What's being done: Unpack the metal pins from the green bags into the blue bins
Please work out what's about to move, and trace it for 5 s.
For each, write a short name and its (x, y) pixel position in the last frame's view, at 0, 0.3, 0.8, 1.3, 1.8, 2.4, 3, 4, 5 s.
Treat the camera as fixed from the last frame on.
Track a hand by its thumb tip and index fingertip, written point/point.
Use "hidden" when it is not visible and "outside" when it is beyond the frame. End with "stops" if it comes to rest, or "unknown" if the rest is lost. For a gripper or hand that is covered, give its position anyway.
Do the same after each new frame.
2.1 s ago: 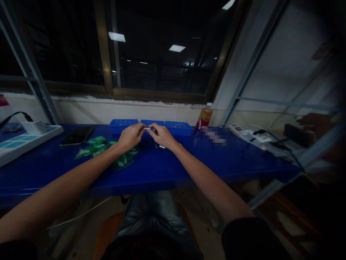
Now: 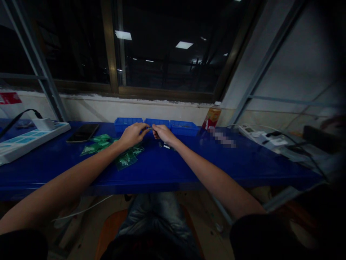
small silver metal pin: (150, 129) (151, 128) (163, 119) hidden hidden hidden hidden hidden hidden
small silver metal pin: (161, 144) (161, 144) (161, 146) (154, 144) (149, 132) (149, 129) (148, 131) (150, 131) (154, 129)
left hand: (149, 130)/(151, 129) (149, 128)/(148, 134) (157, 146)/(162, 143) (153, 143)/(153, 143) (148, 133)/(150, 124) (147, 132)/(148, 129) (147, 129)/(145, 133) (148, 131)/(148, 130) unknown
right hand: (152, 124)/(154, 133) (151, 133)/(150, 129) (164, 118)/(165, 121) (159, 128)/(157, 130) (151, 136)/(149, 132) (150, 132)/(149, 132) stops

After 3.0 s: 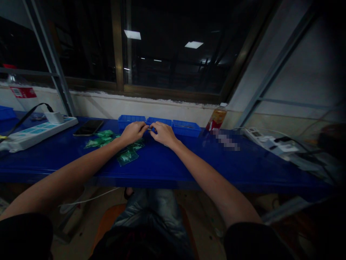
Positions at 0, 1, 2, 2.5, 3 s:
small silver metal pin: (149, 129) (151, 128) (155, 127) (155, 132) (151, 127)
right hand: (151, 131)/(151, 129) (153, 131)/(151, 128) (153, 129)/(151, 130) (155, 136)/(155, 136) (151, 129)/(152, 132)

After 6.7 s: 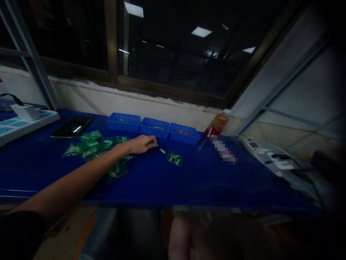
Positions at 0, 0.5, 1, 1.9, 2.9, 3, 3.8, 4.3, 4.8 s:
small silver metal pin: (157, 145) (154, 141) (153, 139) (156, 135) (145, 144) stops
left hand: (155, 146)/(156, 146) (151, 140)/(152, 140) (152, 138)/(150, 140) (146, 198)/(154, 186) (143, 146)/(144, 143) (142, 144)/(143, 143) (142, 145)/(142, 147) (143, 147)/(144, 144) (143, 146)/(144, 142)

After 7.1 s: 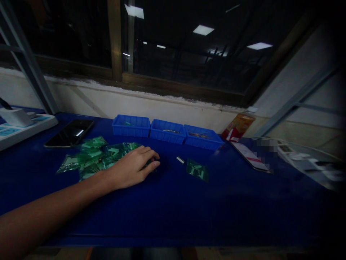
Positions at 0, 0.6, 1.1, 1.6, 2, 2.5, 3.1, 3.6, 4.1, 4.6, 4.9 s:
small green plastic bag of parts: (130, 147) (130, 147) (130, 147) (142, 151) (163, 147) (159, 135) (163, 142) (161, 152) (160, 149) (129, 112) (130, 123)
left hand: (158, 163)/(159, 162) (158, 165)/(160, 162) (131, 145)/(138, 142) (143, 151)/(141, 145) (155, 159)/(158, 160) (154, 137)/(154, 135) (153, 139)/(154, 147) (154, 152)/(154, 152) (157, 152)/(158, 139) (129, 115)/(131, 106) (132, 132)/(132, 116)

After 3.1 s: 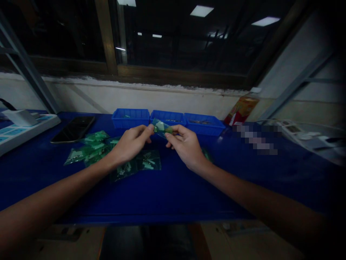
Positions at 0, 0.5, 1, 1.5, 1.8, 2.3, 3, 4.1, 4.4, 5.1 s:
small silver metal pin: (182, 147) (182, 147) (182, 147) (182, 147) (182, 147) (175, 144) (164, 139) (158, 144) (159, 145) (158, 139)
small green plastic bag of parts: (161, 128) (159, 137) (158, 133) (127, 103) (129, 114) hidden hidden hidden hidden hidden
left hand: (152, 127)/(154, 136) (154, 140)/(154, 140) (156, 138)/(157, 127) (128, 107)/(129, 98) (132, 124)/(131, 108) (151, 138)/(154, 134) (161, 145)/(160, 139) (157, 147)/(153, 148) (157, 146)/(151, 150) (157, 141)/(154, 143)
right hand: (166, 134)/(165, 133) (165, 132)/(161, 143) (163, 139)/(165, 146) (155, 147)/(153, 138) (183, 137)/(182, 133) (170, 147)/(165, 146) (168, 134)/(165, 133) (159, 146)/(158, 144) (159, 148)/(159, 150) (159, 141)/(158, 142)

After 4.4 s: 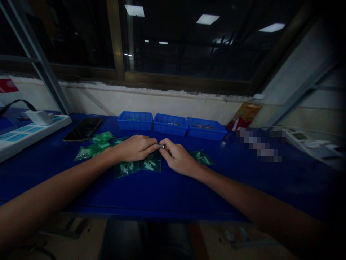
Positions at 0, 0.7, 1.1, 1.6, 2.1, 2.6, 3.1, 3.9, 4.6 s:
small silver metal pin: (161, 146) (160, 140) (162, 137) (163, 142) (163, 140) (162, 139) (164, 147) (162, 138) (161, 138)
left hand: (159, 147)/(153, 151) (159, 142)/(157, 144) (162, 138)/(159, 142) (160, 142)/(156, 146) (160, 142)/(160, 140) (159, 140)/(158, 140) (160, 144)/(159, 150) (161, 140)/(161, 137) (160, 142)/(161, 133)
right hand: (161, 149)/(160, 151) (161, 143)/(160, 143) (163, 137)/(163, 144) (162, 145)/(162, 142) (164, 140)/(164, 146) (163, 141)/(162, 143) (164, 147)/(164, 151) (163, 138)/(163, 145) (164, 136)/(165, 144)

